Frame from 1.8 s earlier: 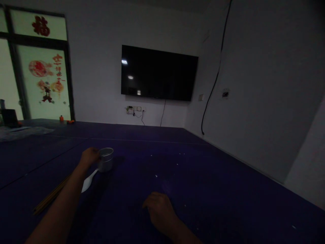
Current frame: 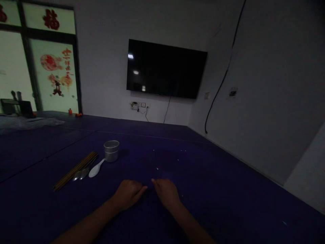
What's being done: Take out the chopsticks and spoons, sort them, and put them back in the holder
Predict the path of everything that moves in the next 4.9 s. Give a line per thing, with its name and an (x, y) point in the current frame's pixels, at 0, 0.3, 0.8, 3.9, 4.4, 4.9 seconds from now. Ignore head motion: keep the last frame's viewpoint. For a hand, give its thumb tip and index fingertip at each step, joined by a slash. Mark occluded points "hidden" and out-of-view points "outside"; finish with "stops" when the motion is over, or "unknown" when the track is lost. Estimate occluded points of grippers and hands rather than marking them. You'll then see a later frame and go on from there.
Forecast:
left hand: (146, 187)/(139, 196) (146, 187)/(138, 196) (120, 163)/(116, 167) (80, 168)/(76, 172) (84, 162)/(75, 167) (81, 167)/(77, 170)

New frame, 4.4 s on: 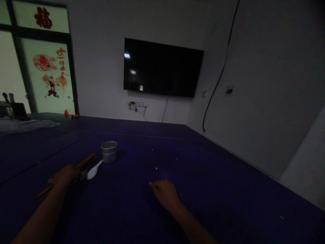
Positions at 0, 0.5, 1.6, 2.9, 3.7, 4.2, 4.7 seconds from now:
bundle of wooden chopsticks: (71, 173) (70, 173) (137, 182) (140, 187) stops
left hand: (82, 164)/(72, 169) (78, 170)/(75, 172) (143, 173)/(141, 178) (143, 184)/(146, 176) (139, 184)/(145, 177) stops
right hand: (150, 184)/(155, 193) (150, 183)/(154, 193) (145, 189)/(140, 175) (144, 194)/(135, 186) (144, 193)/(136, 187) (144, 193)/(136, 184) (143, 194)/(136, 188)

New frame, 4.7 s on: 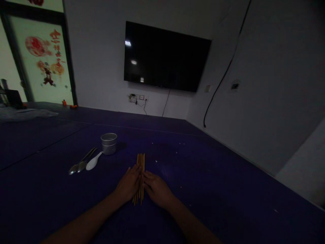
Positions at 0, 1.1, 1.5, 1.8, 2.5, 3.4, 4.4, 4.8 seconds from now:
left hand: (140, 176)/(144, 169) (140, 174)/(144, 169) (140, 175)/(143, 170) (139, 175)/(143, 169) (139, 174)/(142, 168) (141, 178)/(145, 177) (145, 184)/(148, 179) (144, 186)/(143, 185)
right hand: (143, 185)/(136, 179) (142, 186)/(137, 178) (142, 185)/(136, 182) (142, 185)/(137, 184) (142, 185)/(136, 182) (144, 185)/(138, 183) (148, 180)/(142, 177) (149, 180)/(144, 181)

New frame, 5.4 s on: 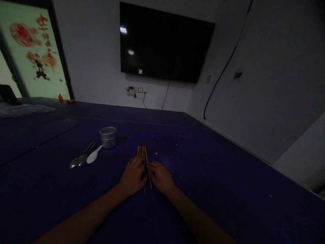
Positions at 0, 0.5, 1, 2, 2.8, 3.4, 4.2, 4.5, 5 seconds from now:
left hand: (146, 176)/(146, 174) (143, 172)/(145, 172) (145, 173)/(146, 172) (135, 167)/(135, 169) (137, 166)/(140, 161) stops
right hand: (150, 170)/(144, 170) (148, 172)/(142, 171) (148, 171)/(142, 172) (145, 174)/(141, 168) (143, 176)/(139, 168) stops

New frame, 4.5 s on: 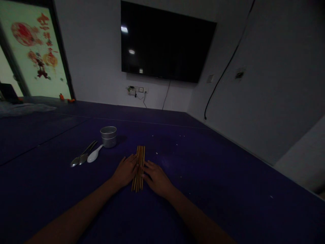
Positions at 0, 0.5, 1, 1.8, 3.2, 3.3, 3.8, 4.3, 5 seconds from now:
left hand: (137, 165)/(140, 158) (136, 165)/(139, 159) (136, 166)/(138, 166) (136, 165)/(137, 167) (140, 165)/(141, 170) (140, 165)/(141, 169) (140, 165)/(143, 160) stops

